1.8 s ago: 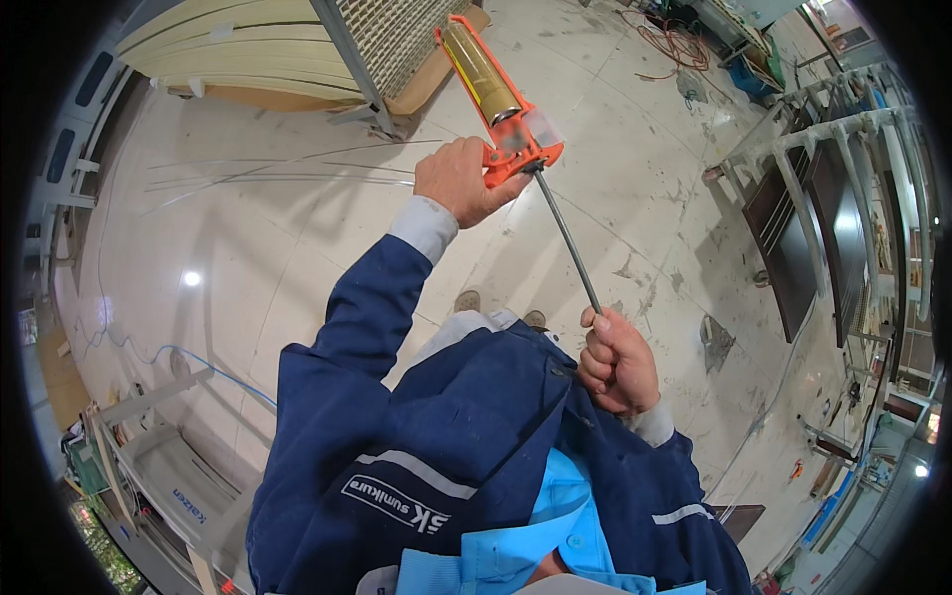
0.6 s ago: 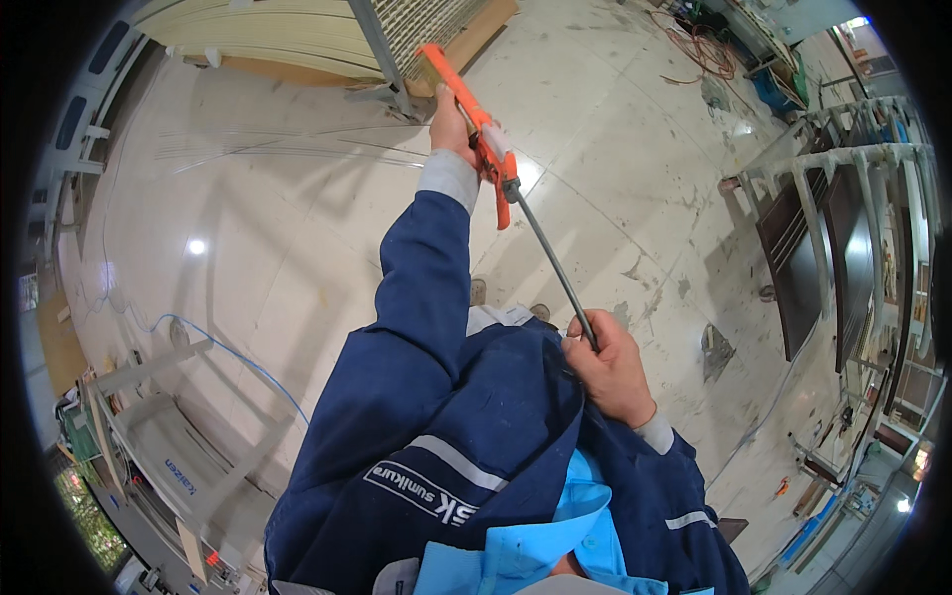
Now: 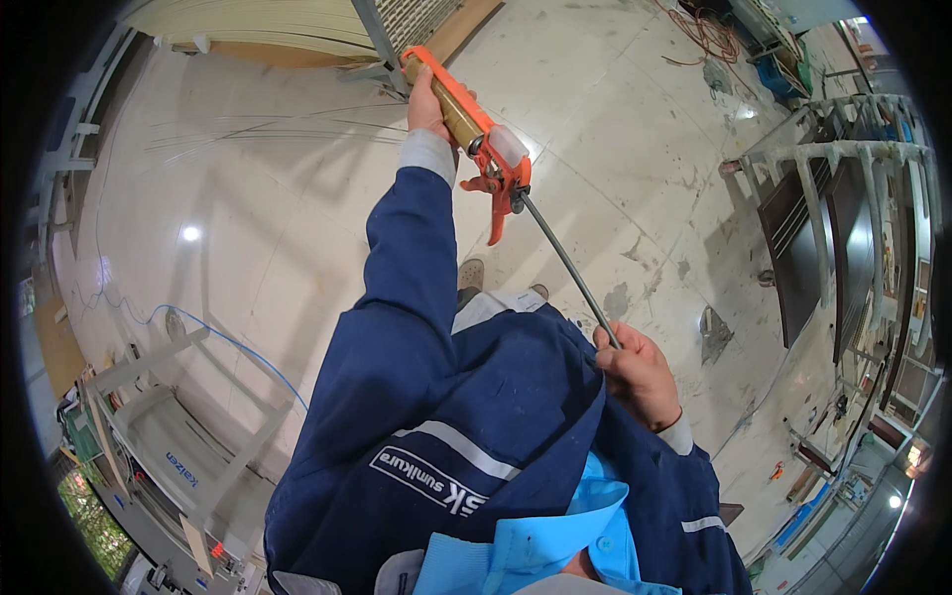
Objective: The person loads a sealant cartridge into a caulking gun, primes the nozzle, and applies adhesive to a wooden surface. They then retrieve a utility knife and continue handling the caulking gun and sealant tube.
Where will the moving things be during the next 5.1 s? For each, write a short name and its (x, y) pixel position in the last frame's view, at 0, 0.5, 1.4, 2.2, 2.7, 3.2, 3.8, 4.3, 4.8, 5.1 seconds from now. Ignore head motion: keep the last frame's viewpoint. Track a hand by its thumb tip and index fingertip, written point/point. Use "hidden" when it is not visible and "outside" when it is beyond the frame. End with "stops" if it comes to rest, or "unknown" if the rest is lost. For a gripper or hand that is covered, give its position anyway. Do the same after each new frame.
orange caulking gun: (498, 158) (516, 156) (614, 76) (732, 46) (759, 39) (800, 26) (823, 16) (798, 13) (799, 5) (799, 0)
gold sealant cartridge: (448, 109) (472, 113) (662, 33) (758, 42) (771, 48) (804, 31) (801, 21) (798, 15) (799, 6) (799, 1)
wooden-handled hammer with red head: hidden hidden hidden hidden hidden hidden (795, 46) (795, 46) (800, 43) (798, 21)
left hand: (424, 67)/(447, 76) (441, 83)/(466, 87) (593, 97)/(584, 127) (723, 50)/(714, 59) (770, 10)/(772, 12) (819, 11)/(814, 15) (821, 6)/(815, 7) outside/(794, 0) stops
right hand: (599, 357)/(602, 349) (606, 346)/(602, 342) (654, 143)/(689, 123) (739, 42)/(749, 53) (770, 43)/(765, 44) (786, 34)/(779, 33) (804, 46)/(799, 46) (794, 54)/(796, 59) (798, 53)/(798, 58) (801, 36)/(799, 38)

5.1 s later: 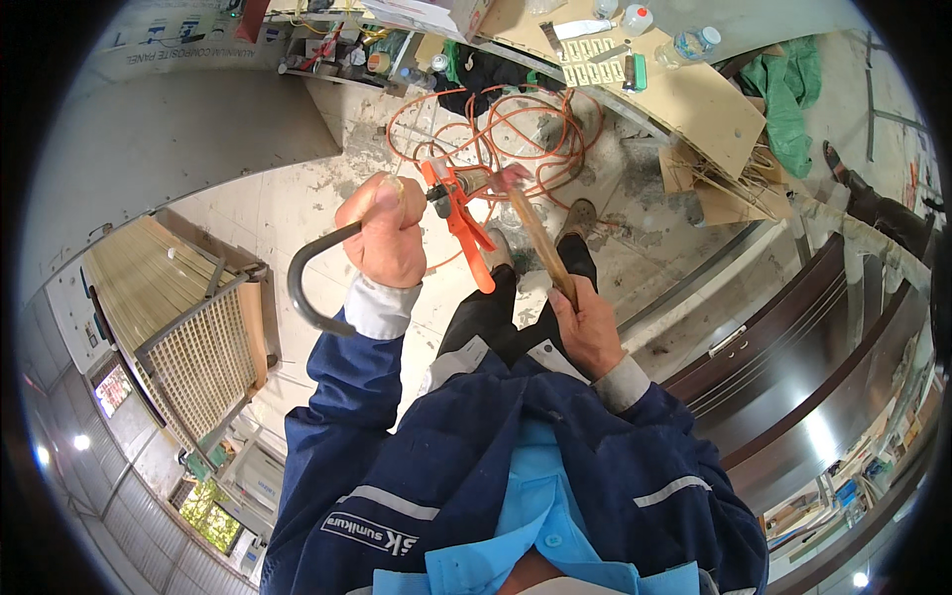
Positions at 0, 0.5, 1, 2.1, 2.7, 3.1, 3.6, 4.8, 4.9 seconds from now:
orange caulking gun: (452, 196) (384, 250) (361, 278) (357, 243) (432, 270) (369, 272) (434, 332) (434, 317) (417, 305)
gold sealant cartridge: (473, 181) (398, 245) (377, 270) (434, 210) (375, 218) (293, 231) (352, 275) (329, 253) (312, 249)
wooden-handled hammer with red head: (540, 238) (501, 232) (508, 240) (712, 135) stops
left hand: (386, 185)/(387, 228) (328, 238)/(340, 265) (280, 272)/(310, 290) (191, 321)/(223, 337) (543, 389)/(561, 374) (442, 425)/(430, 420) (292, 268)/(313, 244) (259, 212)/(274, 192) (253, 211)/(265, 188)
right hand: (557, 293)/(565, 283) (518, 303)/(527, 285) (519, 319)/(533, 304) (656, 150)/(660, 150) (450, 279)/(460, 293) (405, 296)/(412, 299) (481, 338)/(491, 348) (492, 298)/(497, 318) (482, 289)/(486, 305)

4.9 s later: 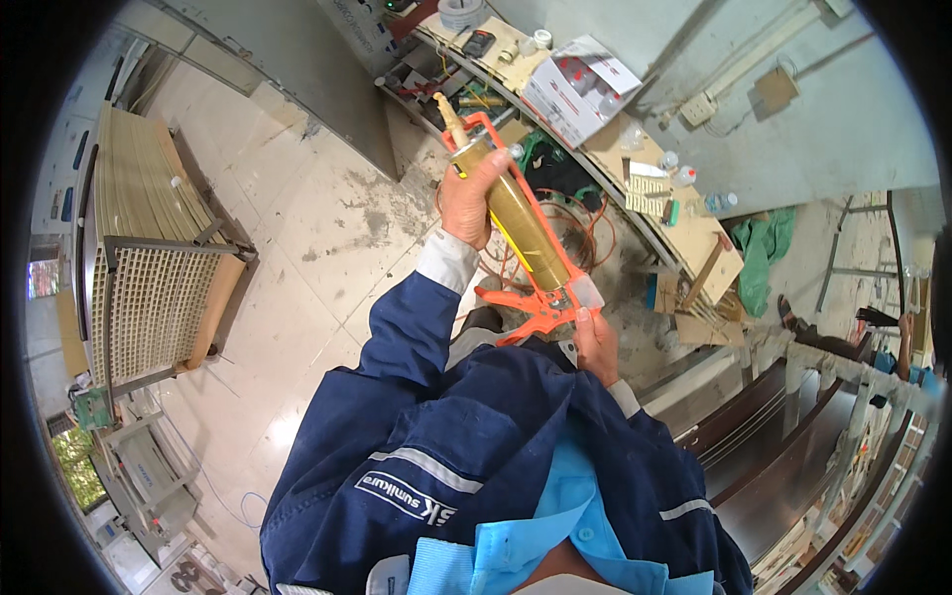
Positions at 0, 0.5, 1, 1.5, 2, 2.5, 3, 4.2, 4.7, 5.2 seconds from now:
orange caulking gun: (556, 297) (554, 241) (687, 371) (678, 411) (712, 370) (630, 291) (454, 222) (551, 287) (495, 167) (450, 95)
gold sealant cartridge: (510, 217) (475, 191) (554, 192) (746, 312) (810, 246) hidden hidden hidden hidden hidden
gold sealant cartridge: hidden hidden hidden hidden hidden hidden hidden (465, 113) (391, 132) (352, 48)
left hand: (503, 159)/(501, 153) (429, 174)/(432, 143) (566, 149)/(575, 151) (769, 299)/(762, 306) (721, 275)/(718, 282) (535, 237)/(533, 238) (430, 211)/(438, 219) (457, 126)/(447, 122) (386, 139)/(396, 147) (350, 43)/(360, 38)
right hand: (581, 311)/(572, 327) (577, 278)/(575, 279) (680, 393)/(660, 391) (671, 425)/(655, 421) (713, 392)/(697, 392) (652, 309)/(645, 317) (465, 225)/(471, 229) (548, 298)/(550, 306) (495, 180)/(501, 179) (455, 119)/(461, 113)

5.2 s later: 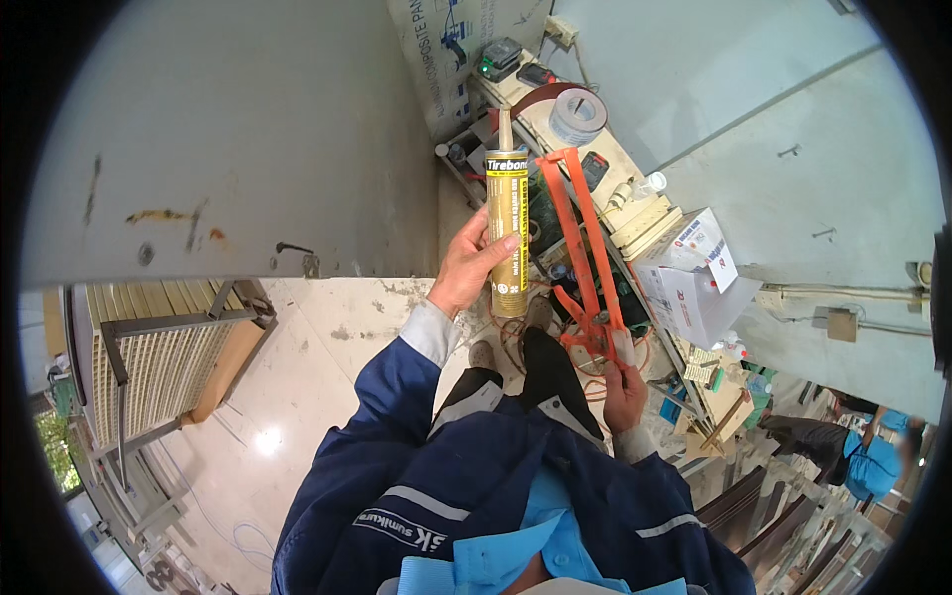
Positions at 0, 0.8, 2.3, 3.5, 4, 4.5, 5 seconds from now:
orange caulking gun: (602, 320) (565, 351) (561, 521) (249, 526) (247, 533) (239, 520) (234, 516)
gold sealant cartridge: (507, 231) (481, 277) (489, 467) (235, 543) (234, 549) (230, 539) (226, 538)
left hand: (514, 235)/(510, 203) (464, 248)/(475, 227) (507, 486)/(521, 444) (222, 539)/(225, 529) (222, 548)/(224, 538) (219, 538)/(221, 525) (215, 538)/(216, 525)
right hand: (610, 366)/(612, 348) (576, 392)/(582, 369) (587, 558)/(604, 534) (346, 592)/(326, 563) outside outside outside/(183, 541)

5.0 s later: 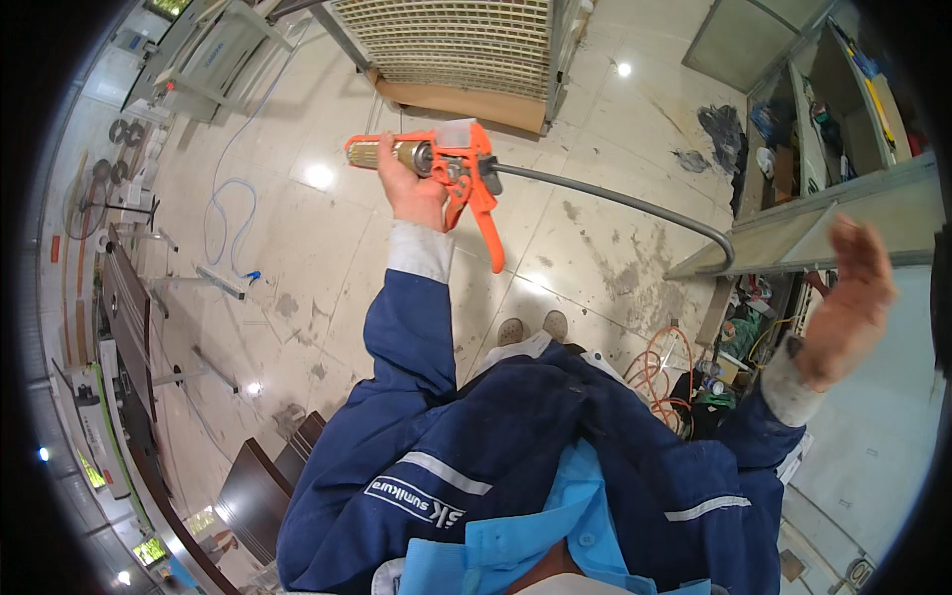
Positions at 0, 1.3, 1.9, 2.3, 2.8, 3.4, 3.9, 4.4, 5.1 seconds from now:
orange caulking gun: (452, 162) (635, 299) (622, 306) (629, 307) (536, 263) (317, 157) (258, 120) (199, 133) (157, 149)
gold sealant cartridge: (390, 155) (568, 237) (551, 256) (555, 245) (433, 226) (265, 172) (232, 136) (184, 161) (150, 164)
left hand: (384, 134)/(406, 134) (568, 206)/(599, 219) (544, 219)/(579, 227) (553, 218)/(586, 227) (433, 202)/(467, 200) (249, 168)/(264, 155) (194, 153)/(203, 141) (152, 194)/(157, 191) (128, 181)/(128, 183)
right hand: (889, 294)/(865, 223) (616, 353)/(601, 335) (602, 365)/(591, 363) (593, 361)/(592, 359) (520, 319)/(509, 313) (344, 185)/(333, 195) (295, 127)/(288, 140) (224, 127)/(224, 138) (182, 138)/(182, 145)

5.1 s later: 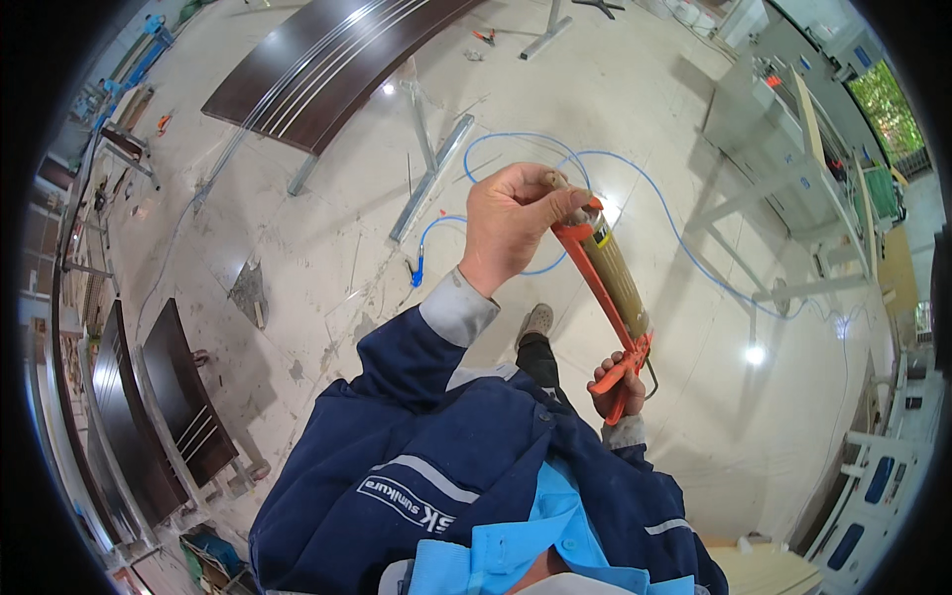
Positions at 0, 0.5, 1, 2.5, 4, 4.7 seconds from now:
orange caulking gun: (635, 342) (669, 179) (665, 102) (606, 47) (604, 64) (441, 158)
gold sealant cartridge: (611, 272) (610, 148) (599, 98) (567, 37) (569, 53) (407, 236)
left hand: (578, 197)/(568, 189) (542, 91)/(528, 101) (458, 72)/(430, 55) outside (534, 13)/(529, 6) (364, 353)/(373, 340)
right hand: (632, 371)/(619, 356) (677, 229)/(658, 223) (670, 117)/(657, 121) (626, 86)/(614, 90) (623, 99)/(609, 114) (472, 152)/(463, 169)

